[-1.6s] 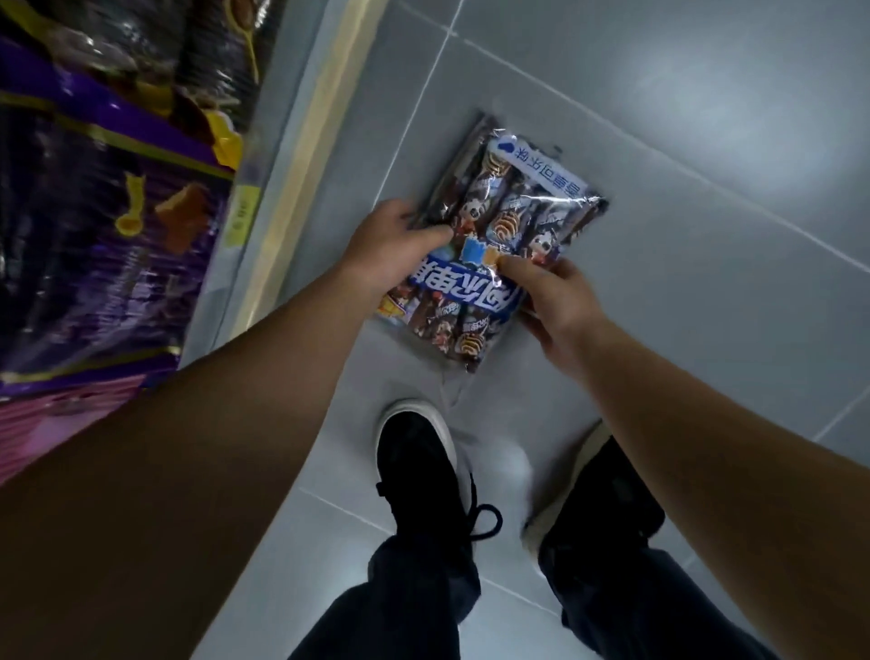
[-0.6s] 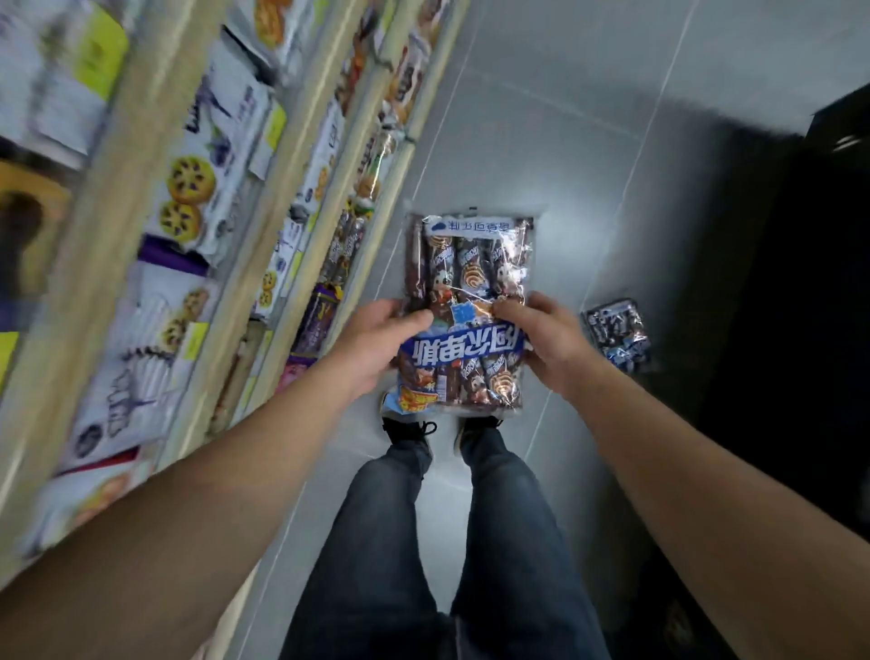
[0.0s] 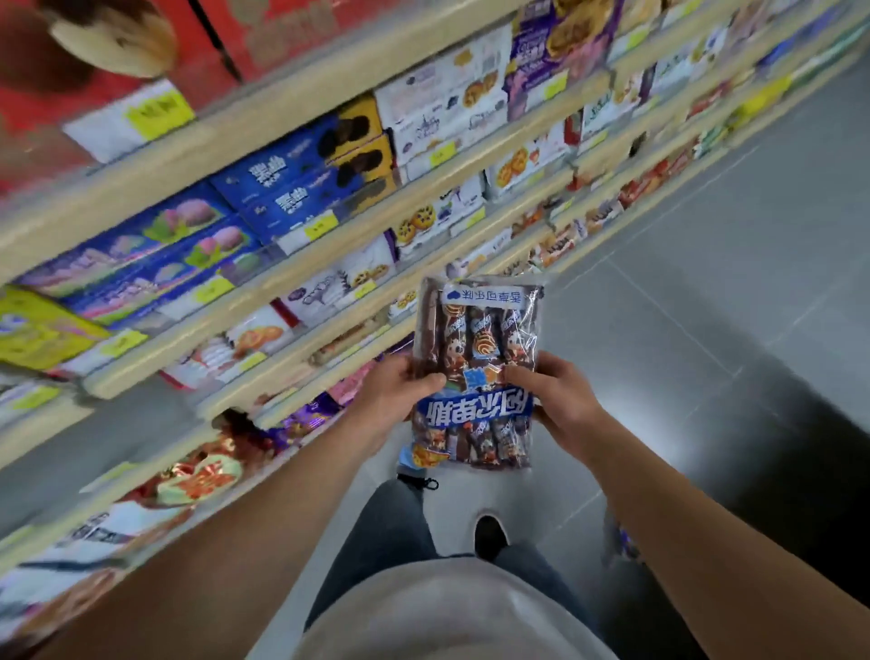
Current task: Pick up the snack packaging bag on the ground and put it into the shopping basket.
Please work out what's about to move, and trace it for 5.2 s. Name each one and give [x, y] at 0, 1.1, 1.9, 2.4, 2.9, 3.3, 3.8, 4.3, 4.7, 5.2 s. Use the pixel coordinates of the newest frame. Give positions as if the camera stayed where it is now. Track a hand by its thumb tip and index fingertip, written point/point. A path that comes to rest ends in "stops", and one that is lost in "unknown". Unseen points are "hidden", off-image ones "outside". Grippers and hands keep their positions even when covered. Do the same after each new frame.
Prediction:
clear bag of brown lollipops with blue label: [476, 374] outside outside outside outside outside outside outside stops
left hand: [445, 379]/[442, 373] outside outside outside outside outside outside outside outside outside
right hand: [502, 375]/[505, 368] outside outside outside outside outside outside outside outside outside

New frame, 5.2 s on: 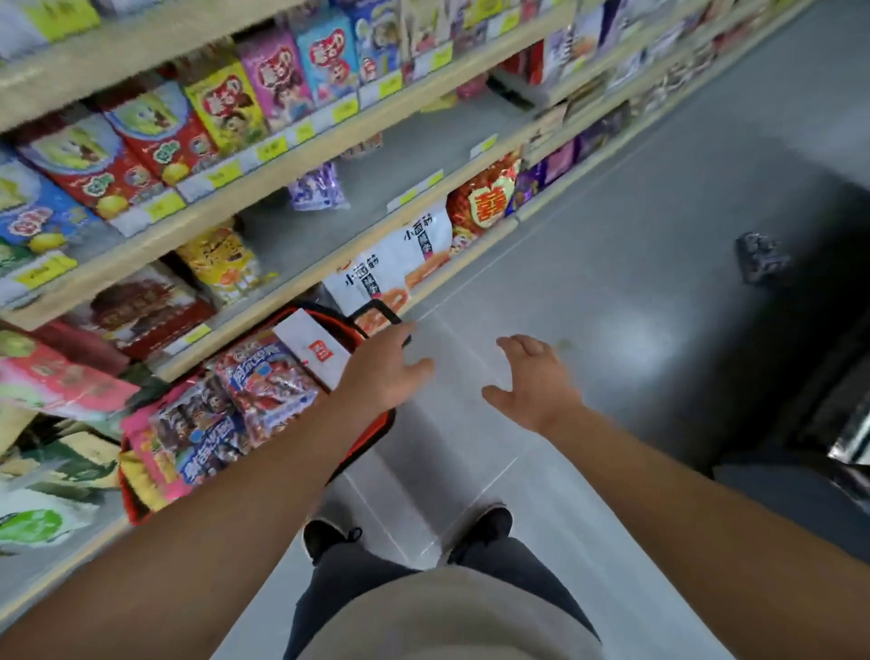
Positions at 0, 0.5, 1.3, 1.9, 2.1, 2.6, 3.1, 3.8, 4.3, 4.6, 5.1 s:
clear bag of brown lollipops with blue label: [763, 257] [763, 257] [763, 257] [763, 257] [763, 257] [763, 257] [763, 257] [767, 256] [843, 168] outside outside
left hand: [432, 360]/[416, 322] [689, 242]/[674, 202] outside outside outside outside [819, 180]/[805, 181] [765, 238]/[759, 238] [835, 146]/[830, 150] outside outside
right hand: [485, 386]/[501, 335] [725, 283]/[759, 255] outside outside outside outside [821, 210]/[823, 223] [779, 260]/[768, 273] [864, 175]/[860, 182] outside outside

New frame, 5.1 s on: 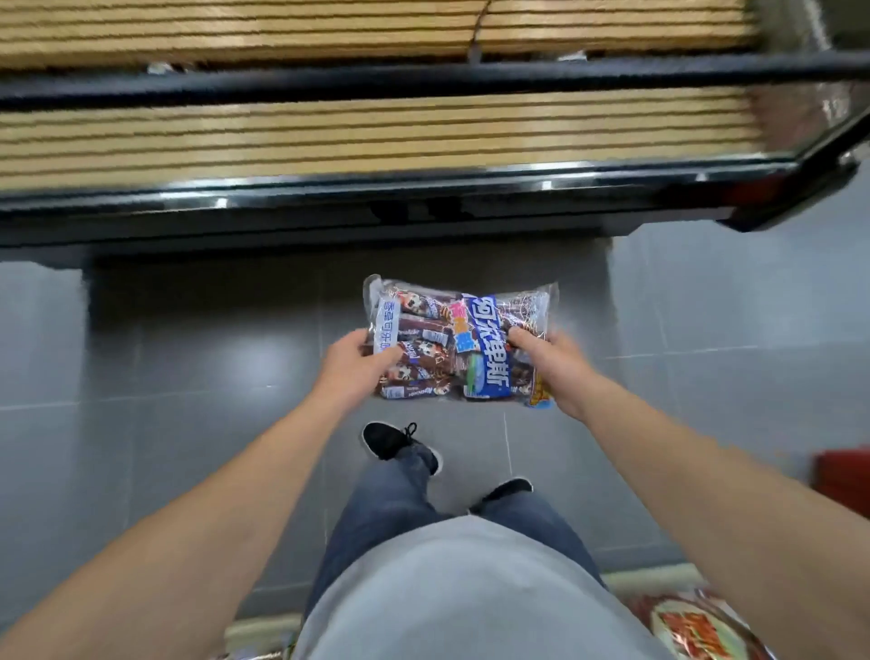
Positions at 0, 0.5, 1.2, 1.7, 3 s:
clear bag of brown lollipops with blue label: [459, 343] [771, 423] outside outside outside
left hand: [399, 354]/[395, 342] [725, 392]/[722, 385] outside outside outside
right hand: [502, 332]/[513, 343] [863, 459]/[808, 448] outside outside outside

